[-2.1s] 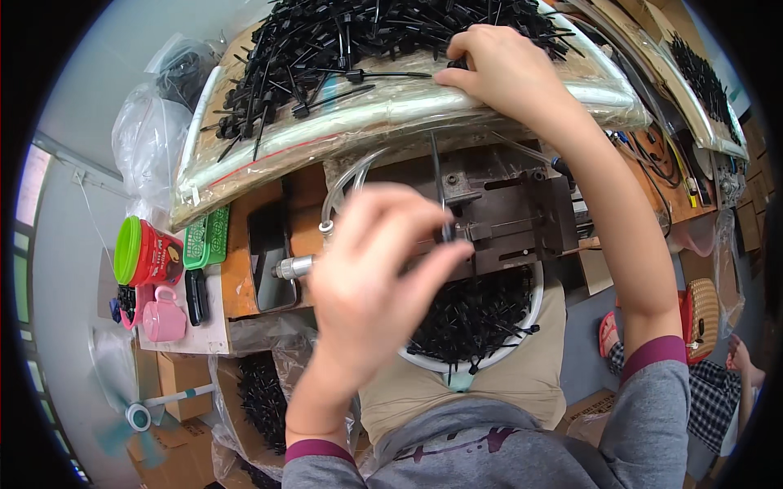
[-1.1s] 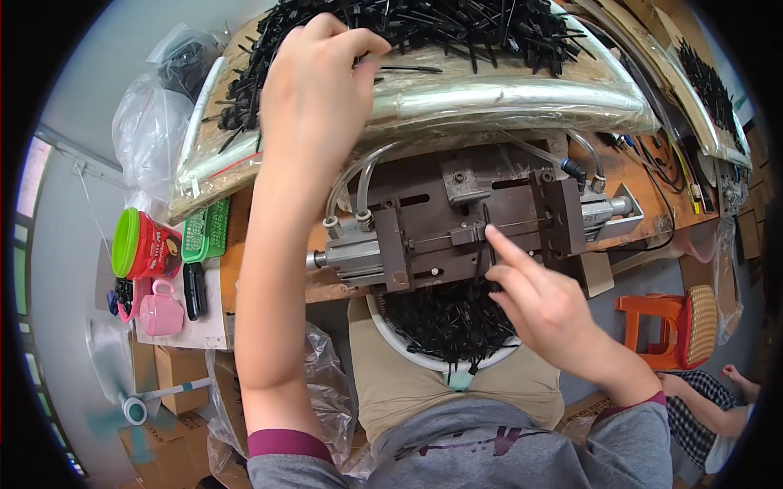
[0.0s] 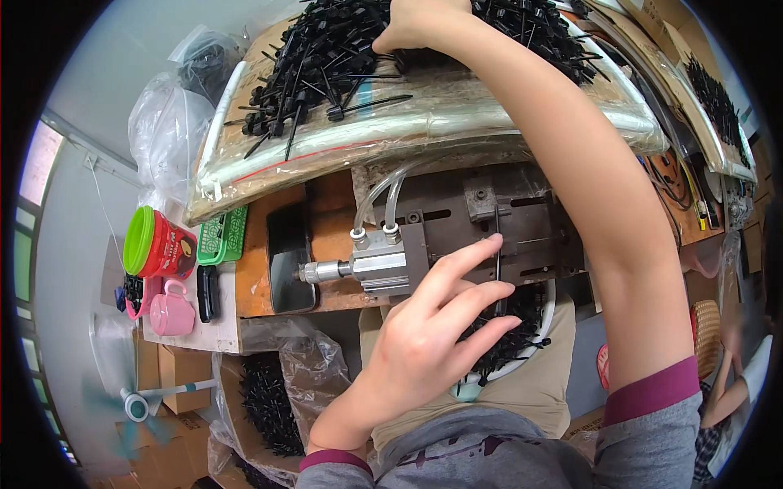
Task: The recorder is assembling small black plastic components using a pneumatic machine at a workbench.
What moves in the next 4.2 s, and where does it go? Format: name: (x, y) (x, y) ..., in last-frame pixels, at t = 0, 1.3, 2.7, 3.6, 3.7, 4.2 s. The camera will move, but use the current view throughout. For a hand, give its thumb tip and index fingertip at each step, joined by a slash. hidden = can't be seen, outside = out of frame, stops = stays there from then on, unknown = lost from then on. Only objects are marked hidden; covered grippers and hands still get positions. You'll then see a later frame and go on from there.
small bunch of black plastic stems: hidden (506, 37) (566, 243) (620, 245) (582, 252) (495, 242)
left hand: (511, 322)/(506, 289) (503, 181)/(475, 120) (504, 307)/(505, 280) (506, 306)/(504, 284) (509, 308)/(507, 282) (404, 100)/(408, 85)
right hand: (390, 46)/(414, 27) (491, 45)/(480, 31) (569, 263)/(578, 244) (599, 266)/(610, 236) (576, 285)/(591, 262) (509, 308)/(511, 293)

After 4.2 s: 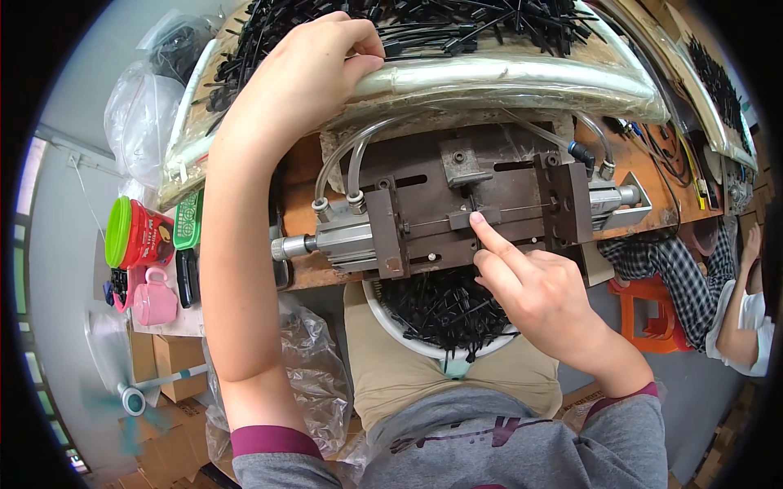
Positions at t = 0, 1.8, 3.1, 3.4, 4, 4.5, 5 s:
bunch of black plastic stems: hidden (544, 126) (593, 236) (566, 260) (569, 257) (543, 269) (576, 242)
left hand: (367, 62)/(371, 46) (479, 292)/(479, 263) (485, 285)/(485, 264) (504, 299)/(503, 258) (488, 283)/(485, 263) (517, 309)/(526, 267) (480, 287)/(481, 258)
right hand: (492, 282)/(493, 267) (534, 116)/(524, 119) (578, 210)/(570, 189) (548, 265)/(550, 236) (562, 254)/(556, 222) (533, 280)/(528, 250) (566, 243)/(560, 218)

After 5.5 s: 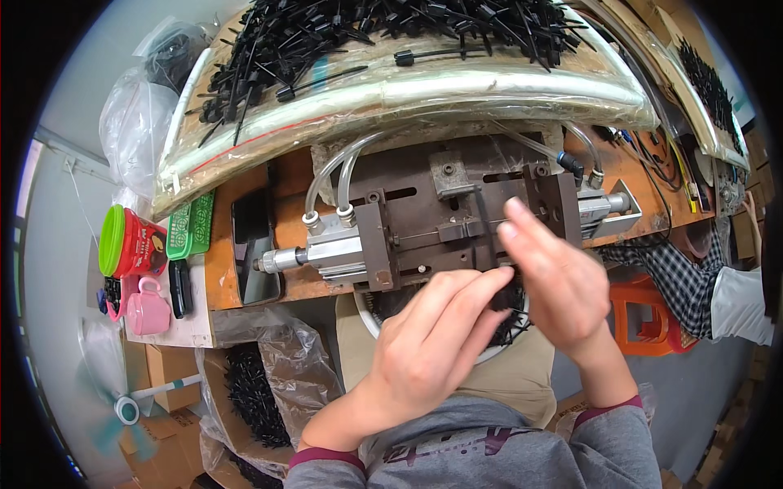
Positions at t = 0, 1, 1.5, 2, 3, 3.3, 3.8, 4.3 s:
black plastic stem with cap: (431, 54) (428, 57) (431, 173) (463, 223) hidden hidden hidden hidden
bunch of black plastic stems: hidden hidden hidden (437, 42) (418, 42) (455, 40) (518, 174) (594, 200)
left hand: (487, 314)/(495, 282) (403, 63)/(403, 42) (444, 241)/(438, 204) (477, 295)/(469, 276) (384, 92)/(357, 31) (453, 78)/(445, 28) (461, 231)/(466, 179) (474, 298)/(471, 277)
right hand: (521, 261)/(516, 229) (489, 302)/(484, 282) (516, 130)/(514, 108) (463, 36)/(449, 31) (429, 30)/(420, 12) (463, 13)/(455, 14) (548, 141)/(513, 126) (604, 205)/(584, 165)

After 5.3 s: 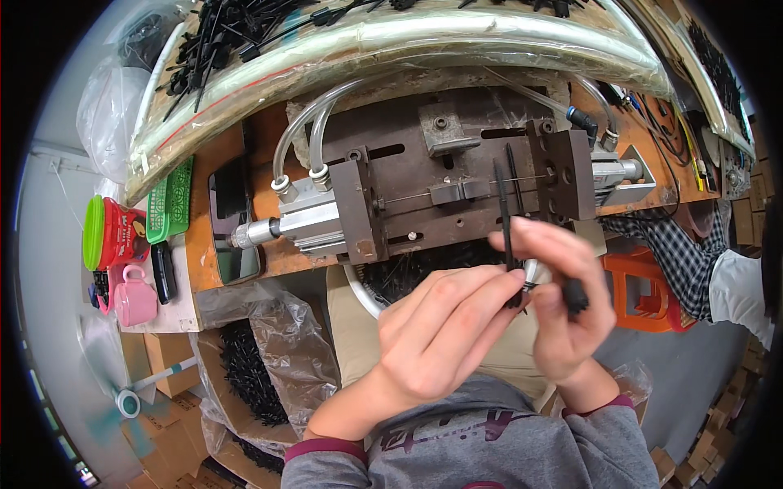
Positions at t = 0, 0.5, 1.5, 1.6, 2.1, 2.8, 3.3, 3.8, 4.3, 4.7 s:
bunch of black plastic stems: (563, 284) (549, 266) (553, 319) (562, 302) (539, 235) (457, 188) hidden hidden hidden hidden
black plastic stem with cap: hidden hidden hidden hidden hidden outside (463, 163) (460, 182) hidden hidden
black plastic stem with cap: hidden hidden hidden hidden hidden hidden outside (526, 52) (455, 186) (459, 185)
left hand: (498, 300)/(505, 271) (468, 262)/(469, 238) (475, 304)/(480, 262) (473, 284)/(479, 247) (477, 266)/(472, 230) outside (476, 262)/(476, 225) (472, 266)/(469, 235) (468, 263)/(478, 227) (465, 265)/(464, 239)
right hand: (521, 280)/(523, 237) (539, 272)/(533, 229) (509, 345)/(516, 279) (513, 369)/(535, 266) (520, 294)/(534, 262) (473, 265)/(474, 247) outside (514, 38)/(523, 57) (494, 8)/outside (474, 8)/outside

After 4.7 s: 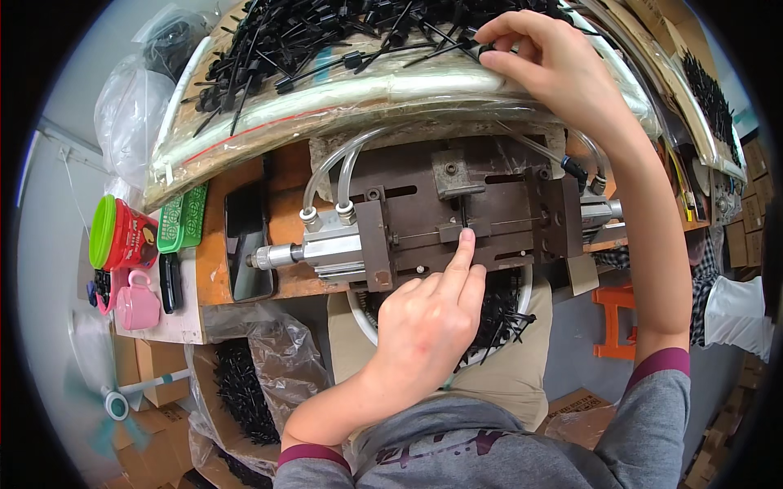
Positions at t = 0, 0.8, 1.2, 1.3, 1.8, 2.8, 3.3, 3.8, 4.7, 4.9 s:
black plastic stem with cap: (485, 51) (461, 225) (465, 249) hidden hidden hidden hidden hidden hidden hidden
black plastic stem with cap: hidden hidden (406, 126) (455, 196) (464, 218) hidden hidden hidden hidden hidden
black plastic stem with cap: hidden hidden hidden (457, 35) (479, 81) (472, 245) hidden hidden hidden hidden
black plastic stem with cap: hidden hidden hidden hidden hidden (500, 72) (483, 218) (417, 226) (461, 219) hidden
black plastic stem with cap: hidden hidden hidden hidden hidden hidden (525, 252) (463, 219) hidden hidden
black plastic stem with cap: hidden hidden hidden hidden hidden hidden (498, 38) (498, 38) (466, 109) (497, 237)
black plastic stem with cap: hidden hidden hidden hidden hidden (311, 73) (311, 73) (311, 73) (311, 73) (343, 99)
left hand: (467, 296)/(467, 272) (437, 23)/(439, 17) (430, 216)/(432, 177) (451, 275)/(455, 246) (470, 296)/(468, 273) (486, 121)/(474, 114) (481, 229)/(491, 224) (438, 307)/(442, 234) (471, 298)/(470, 271) (326, 96)/(315, 82)
right hand: (489, 63)/(484, 45) (485, 297)/(480, 280) (468, 119)/(476, 92) (457, 42)/(463, 30) (480, 108)/(477, 69) (488, 272)/(510, 213) (511, 307)/(516, 281) (482, 295)/(480, 279) (485, 144)/(495, 115) (506, 292)/(511, 273)

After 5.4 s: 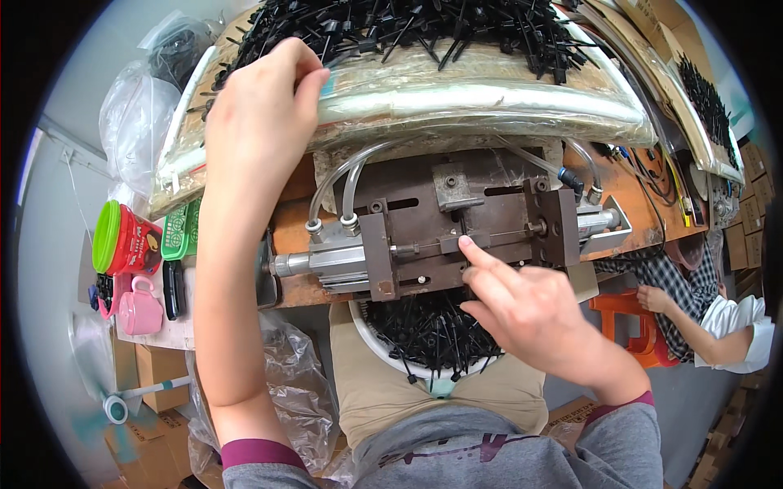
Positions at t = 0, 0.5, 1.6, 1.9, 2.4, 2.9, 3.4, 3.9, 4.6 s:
black plastic stem with cap: (409, 172) (464, 229) hidden hidden hidden hidden hidden hidden hidden
black plastic stem with cap: hidden hidden (488, 63) (495, 67) (489, 105) (464, 243) (464, 238) hidden hidden
black plastic stem with cap: hidden hidden hidden hidden hidden hidden (493, 88) (460, 238) hidden
black plastic stem with cap: hidden hidden hidden hidden hidden hidden hidden (495, 61) (532, 158)
left hand: (317, 74)/(305, 70) (468, 310)/(464, 277) (465, 210)/(457, 165) (464, 150)/(454, 106) (461, 128)/(436, 57) (489, 81)/(488, 66) (505, 105)/(499, 81) (470, 316)/(470, 295) (486, 285)/(471, 220)
right hand: (476, 307)/(482, 286) (392, 34)/(395, 31) (508, 60)/(497, 49) (518, 66)/(510, 55) (513, 135)/(510, 123) (471, 299)/(472, 283) (473, 304)/(469, 277) (509, 67)/(509, 40) (514, 163)/(497, 122)

